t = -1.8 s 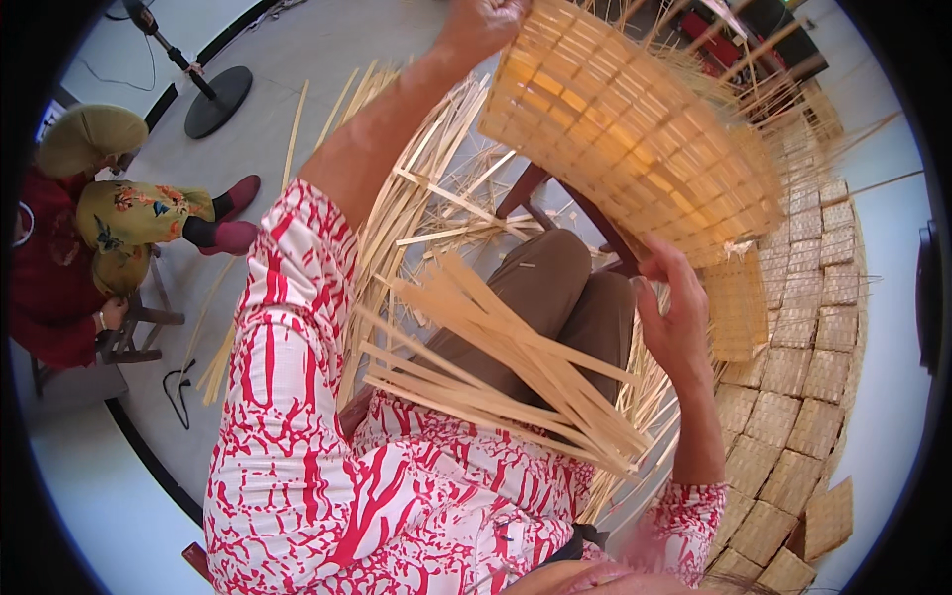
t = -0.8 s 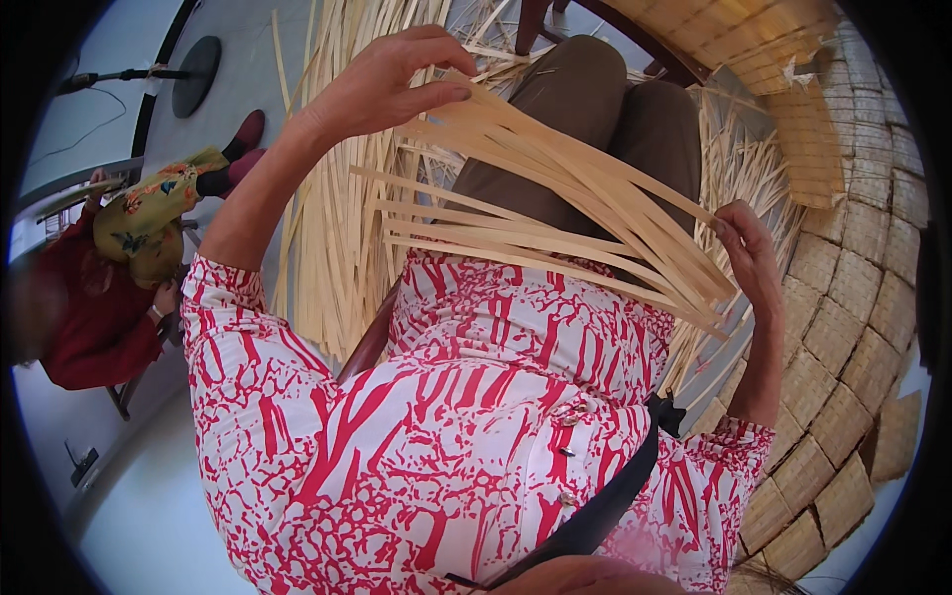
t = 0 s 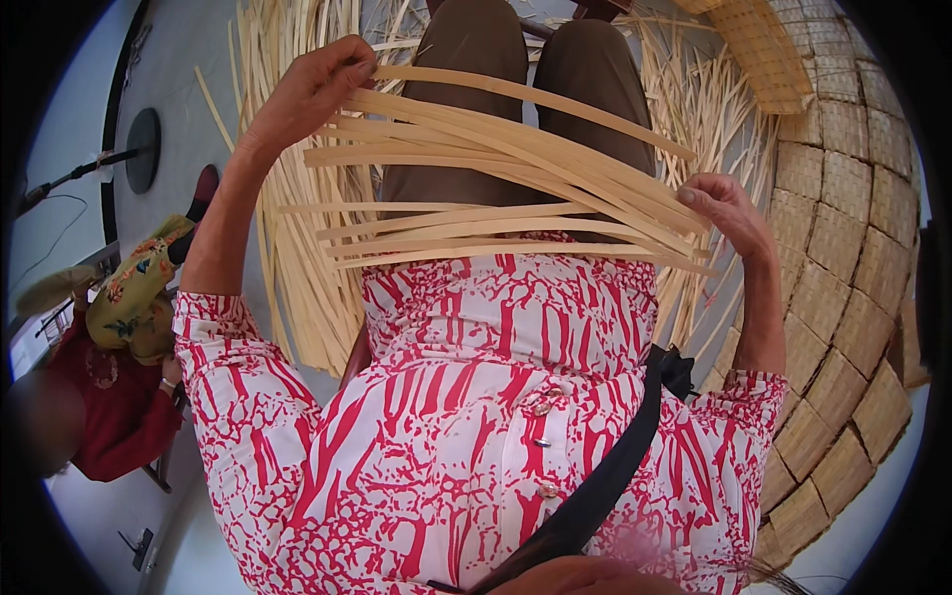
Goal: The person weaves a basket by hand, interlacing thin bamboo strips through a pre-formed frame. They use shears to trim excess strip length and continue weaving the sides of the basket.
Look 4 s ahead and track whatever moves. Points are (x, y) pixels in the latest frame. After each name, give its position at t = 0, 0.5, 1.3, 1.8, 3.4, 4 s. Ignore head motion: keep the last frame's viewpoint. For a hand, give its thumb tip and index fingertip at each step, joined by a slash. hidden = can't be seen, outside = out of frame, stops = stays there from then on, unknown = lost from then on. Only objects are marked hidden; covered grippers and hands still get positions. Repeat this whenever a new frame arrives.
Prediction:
small bunch of flat bamboo strips: (535, 95) (541, 105) (555, 108) (549, 103) (515, 98) (498, 106)
left hand: (368, 66)/(363, 73) (377, 66)/(394, 55) (418, 137)/(441, 119) (419, 128)/(434, 110) (434, 128)/(447, 109) (401, 105)/(403, 94)
right hand: (681, 192)/(678, 195) (697, 181)/(690, 185) (670, 202)/(675, 179) (688, 190)/(693, 187) (668, 170)/(665, 162) (686, 166)/(661, 152)

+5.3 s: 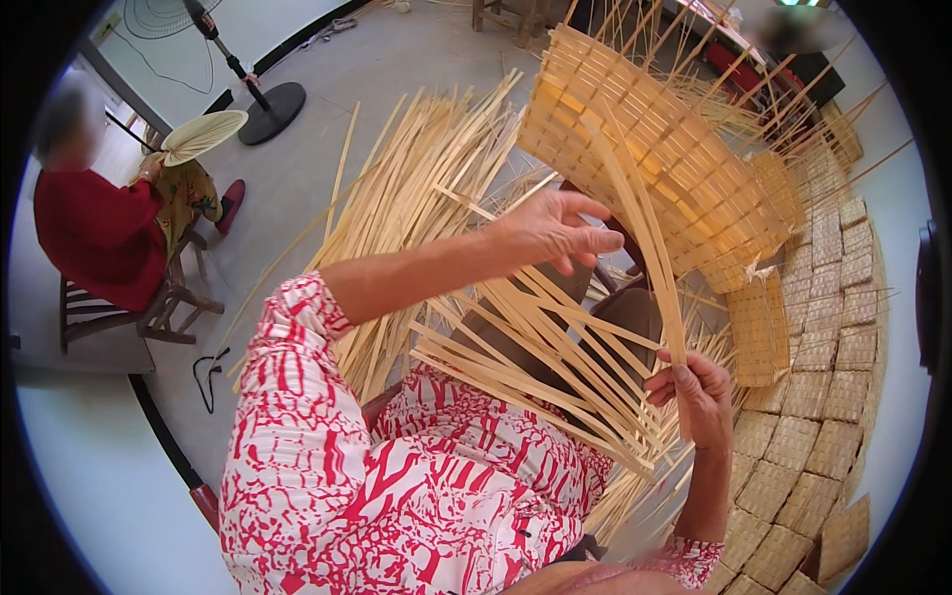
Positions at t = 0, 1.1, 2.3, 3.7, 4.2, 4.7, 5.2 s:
small bunch of flat bamboo strips: (647, 235) (629, 263) (639, 236) (692, 240) (855, 325) (834, 233) (833, 229)
left hand: (618, 234)/(619, 218) (628, 229)/(626, 238) (597, 139)/(607, 147) (664, 156)/(665, 166) (653, 64)/(636, 48) (650, 49)/(617, 8) (658, 13)/outside
right hand: (680, 364)/(661, 353) (661, 368)/(645, 374) (690, 377)/(675, 373) (714, 343)/(704, 338) (808, 315)/(798, 303) (807, 233)/(795, 224) (788, 236)/(786, 225)

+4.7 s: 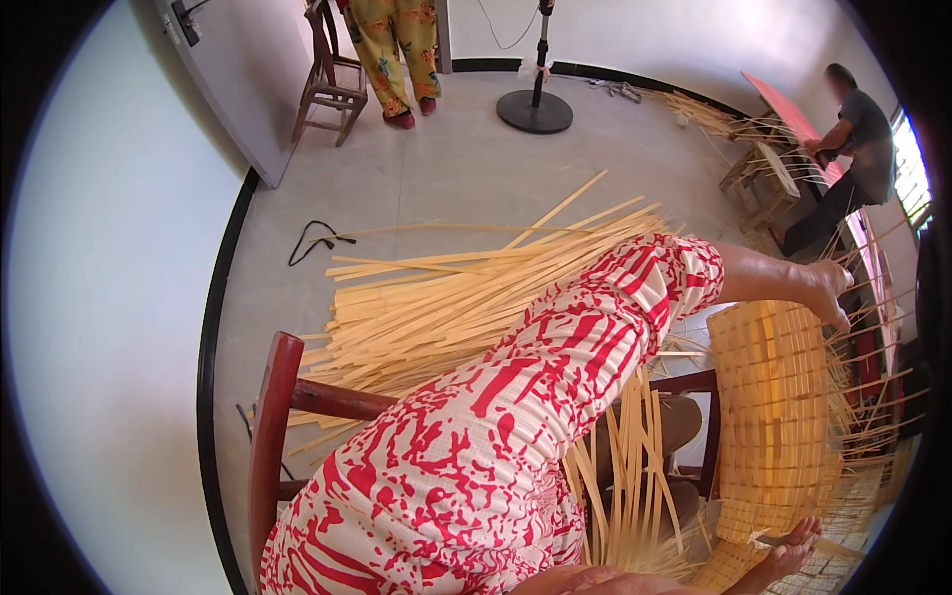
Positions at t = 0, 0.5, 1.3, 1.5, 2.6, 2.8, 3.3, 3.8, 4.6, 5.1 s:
partly woven bamboo basket: (773, 409) (781, 405) (789, 417) (789, 416) (781, 438) (781, 427) (796, 402) (794, 383) (784, 402) (786, 410)
small bunch of flat bamboo strips: (833, 547) (835, 544) (838, 538) (844, 533) (839, 538) (839, 532) (887, 424) (838, 366) (831, 387) (843, 348)
left hand: (842, 339)/(846, 291) (865, 321)/(862, 296) (880, 386)/(895, 357) (872, 409)/(893, 378) (833, 501)/(850, 496) (831, 504)/(836, 502) (808, 483)/(813, 491) (803, 488)/(808, 490) (901, 348)/(913, 320) (812, 352)/(825, 349)
right hand: (819, 535)/(816, 525) (805, 530)/(810, 522) (805, 524)/(808, 516) (806, 521)/(808, 513) (797, 526)/(799, 516) (797, 525)/(799, 517) (831, 527)/(829, 516) (822, 514)/(819, 517) (814, 511)/(829, 492) (809, 533)/(821, 522)

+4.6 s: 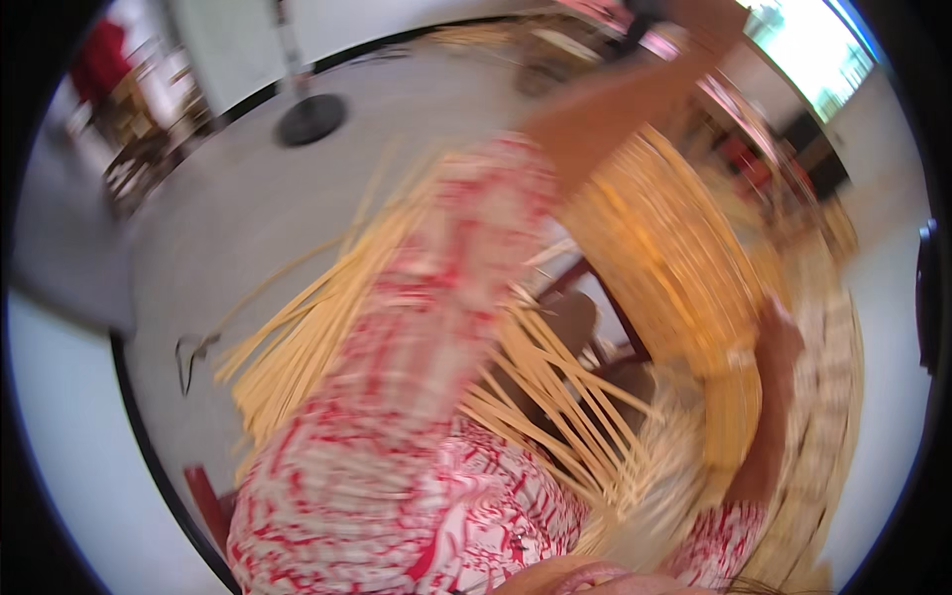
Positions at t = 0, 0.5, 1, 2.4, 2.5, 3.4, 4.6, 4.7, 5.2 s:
partly woven bamboo basket: (662, 253) (676, 254) (684, 278) (670, 255) (669, 245) (674, 253) (671, 255) (669, 250) (672, 258)
small bunch of flat bamboo strips: (711, 208) (705, 168) (722, 211) (704, 203) (702, 196) (705, 208) (708, 218) (706, 214) (701, 216)
left hand: (765, 139)/(766, 106) (669, 190)/(683, 180) (676, 196)/(685, 191) (681, 167)/(686, 164) (677, 172)/(684, 165) (616, 105)/(625, 106) (612, 114)/(611, 104) (619, 113)/(611, 90) (731, 127)/(727, 112)
right hand: (770, 321)/(773, 297) (780, 339)/(786, 323) (786, 332)/(781, 325) (777, 330)/(775, 323) (775, 321)/(773, 318) (782, 337)/(778, 335) (783, 335)/(782, 329) (782, 329)/(783, 323) (775, 321)/(777, 322)

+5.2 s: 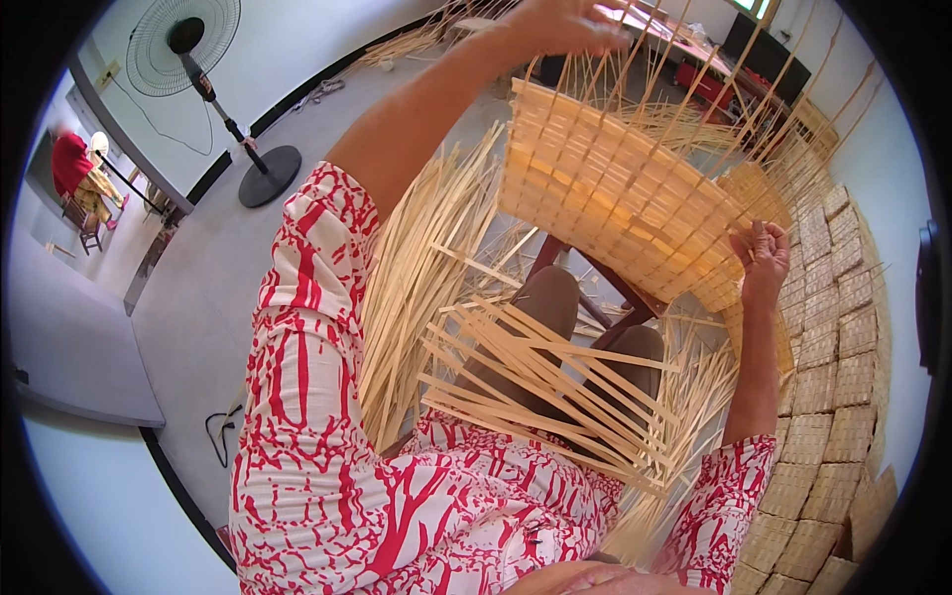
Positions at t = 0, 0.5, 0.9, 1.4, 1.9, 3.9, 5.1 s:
partly woven bamboo basket: (622, 196) (628, 193) (621, 198) (634, 197) (632, 206) (651, 282) hidden
left hand: (627, 36)/(621, 24) (669, 69)/(658, 56) (706, 104)/(703, 87) (744, 146)/(760, 125) (766, 161)/(769, 180) (757, 236)/(760, 231) unknown
right hand: (759, 224)/(761, 225) (750, 225)/(752, 229) (745, 225)/(748, 229) (743, 226)/(745, 231) (742, 217)/(745, 220) (673, 386)/(678, 365) (643, 421)/(648, 415)

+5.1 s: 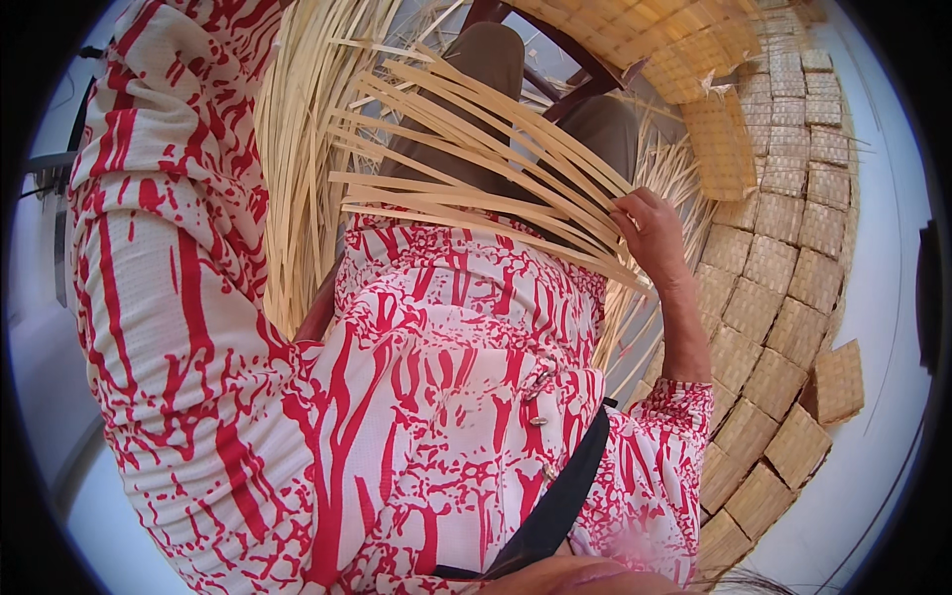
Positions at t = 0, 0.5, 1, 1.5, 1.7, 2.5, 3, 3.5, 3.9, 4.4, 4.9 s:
small bunch of flat bamboo strips: (528, 122) (577, 140) hidden hidden hidden hidden hidden hidden outside stops
right hand: (617, 212)/(622, 206) (692, 238)/(688, 245) (833, 159)/(825, 156) outside outside unknown

